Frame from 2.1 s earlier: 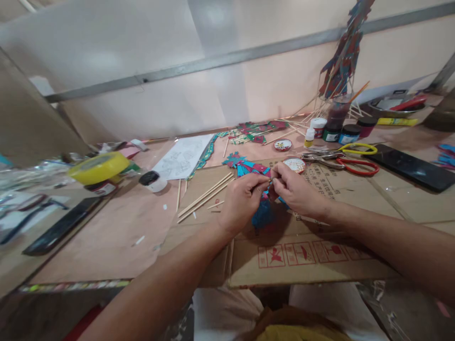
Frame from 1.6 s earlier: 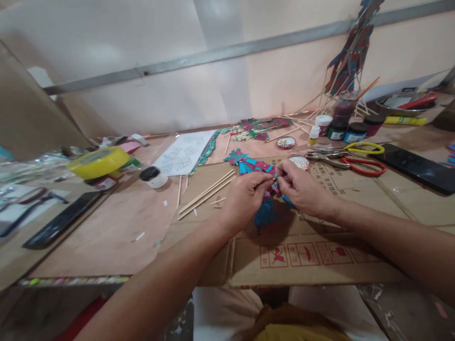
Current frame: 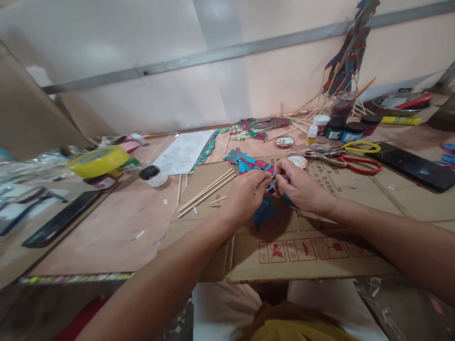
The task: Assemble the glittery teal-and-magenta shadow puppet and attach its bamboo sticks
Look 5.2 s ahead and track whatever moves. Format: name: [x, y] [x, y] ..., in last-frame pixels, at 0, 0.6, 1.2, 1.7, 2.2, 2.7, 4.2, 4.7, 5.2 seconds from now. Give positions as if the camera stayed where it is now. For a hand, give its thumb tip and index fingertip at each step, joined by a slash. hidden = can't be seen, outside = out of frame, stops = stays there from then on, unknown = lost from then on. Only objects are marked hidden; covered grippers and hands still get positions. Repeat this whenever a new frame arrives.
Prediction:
left hand: [270, 180]/[275, 181] [268, 183]/[273, 189] [269, 180]/[270, 190] [268, 181]/[271, 189] [270, 181]/[272, 187] [267, 181]/[273, 185] [268, 181]/[274, 184] [269, 181]/[276, 182] [269, 181]/[273, 185]

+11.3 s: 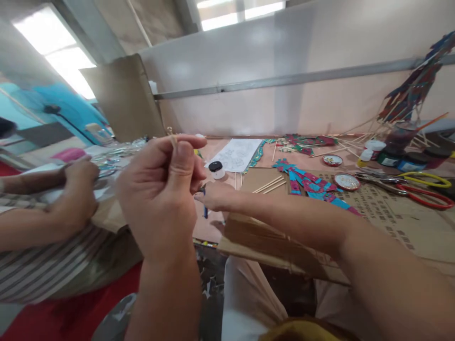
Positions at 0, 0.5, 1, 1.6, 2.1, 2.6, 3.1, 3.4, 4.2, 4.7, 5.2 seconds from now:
blue-handled pliers: hidden hidden [270, 132] [394, 161] [375, 147] [394, 148] [378, 156] [370, 160] [343, 176] [345, 179] [361, 167]
thin bamboo stick: hidden hidden [223, 164] [331, 172] [331, 171] [343, 170] [353, 172] [323, 168] [294, 177] [297, 182] [293, 178]

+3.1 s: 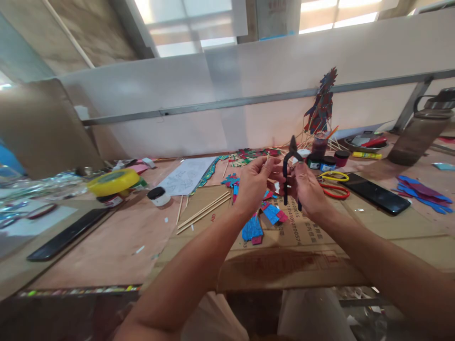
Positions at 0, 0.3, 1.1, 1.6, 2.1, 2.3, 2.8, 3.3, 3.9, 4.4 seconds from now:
blue-handled pliers: [285, 165] [284, 169] [275, 184] [277, 186] [285, 177] [308, 165] [432, 189] [280, 176] [277, 192] [276, 193]
thin bamboo stick: [262, 183] [244, 182] [230, 192] [234, 197] [231, 193] [230, 192] [190, 186] [233, 188] [231, 202] [230, 202]
left hand: [277, 158]/[282, 165] [256, 165]/[262, 172] [250, 185]/[256, 187] [254, 190]/[259, 192] [252, 187]/[256, 189] [250, 186]/[253, 187] [207, 176]/[210, 179] [250, 182]/[256, 186] [254, 196]/[260, 197] [254, 197]/[259, 198]

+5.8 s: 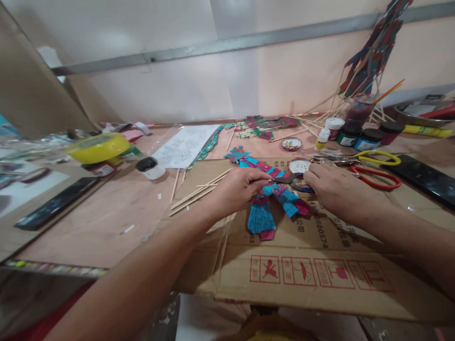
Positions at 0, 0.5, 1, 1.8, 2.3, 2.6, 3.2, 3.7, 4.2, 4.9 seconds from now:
right hand: [319, 181]/[311, 188] [310, 189]/[305, 191] [309, 191]/[307, 195] [309, 190]/[307, 193] [310, 191]/[306, 195] [311, 190]/[306, 195] [310, 192]/[305, 197] [311, 190]/[307, 194] [310, 191]/[307, 195] [310, 192]/[307, 198]

